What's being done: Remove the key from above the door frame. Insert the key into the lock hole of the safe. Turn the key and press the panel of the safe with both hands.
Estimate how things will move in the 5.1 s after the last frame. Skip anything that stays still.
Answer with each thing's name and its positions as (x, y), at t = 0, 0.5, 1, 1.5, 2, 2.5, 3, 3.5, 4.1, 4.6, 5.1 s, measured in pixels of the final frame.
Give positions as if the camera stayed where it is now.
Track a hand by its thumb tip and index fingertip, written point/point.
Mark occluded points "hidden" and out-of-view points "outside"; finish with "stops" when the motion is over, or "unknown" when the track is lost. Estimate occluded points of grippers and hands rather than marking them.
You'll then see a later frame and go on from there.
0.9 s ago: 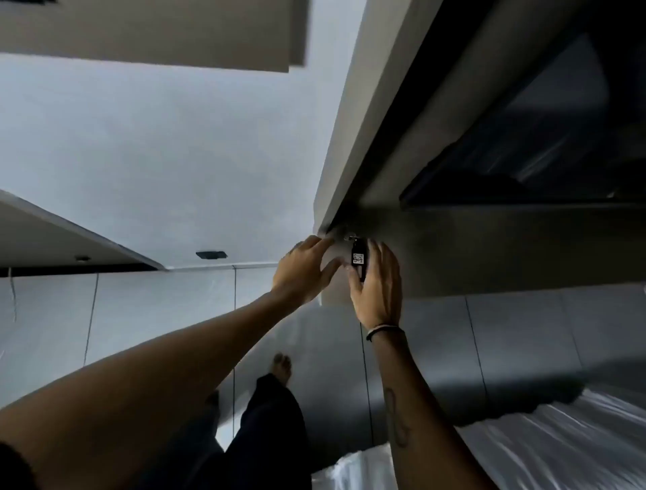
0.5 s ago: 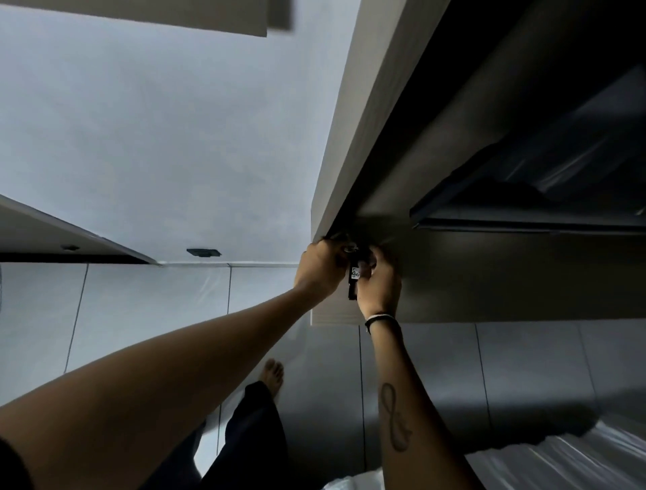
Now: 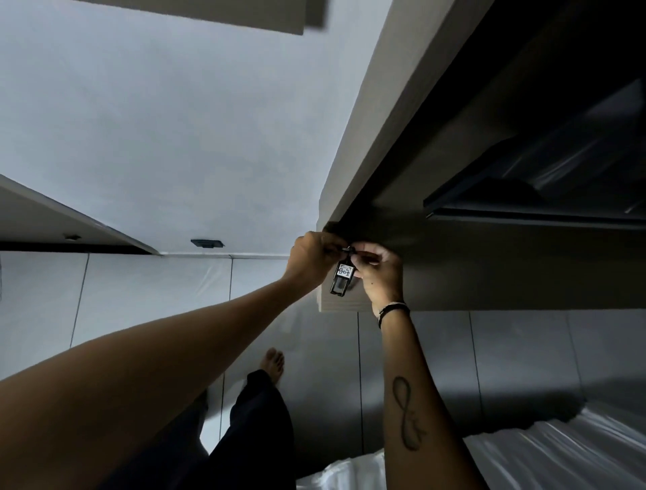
key with black QR-code tag: (344, 272) (194, 229) hidden hidden hidden hidden hidden hidden hidden hidden hidden
left hand: (338, 253)/(342, 247) (176, 205)/(182, 196) unknown
right hand: (355, 260)/(354, 251) (208, 208)/(210, 196) unknown

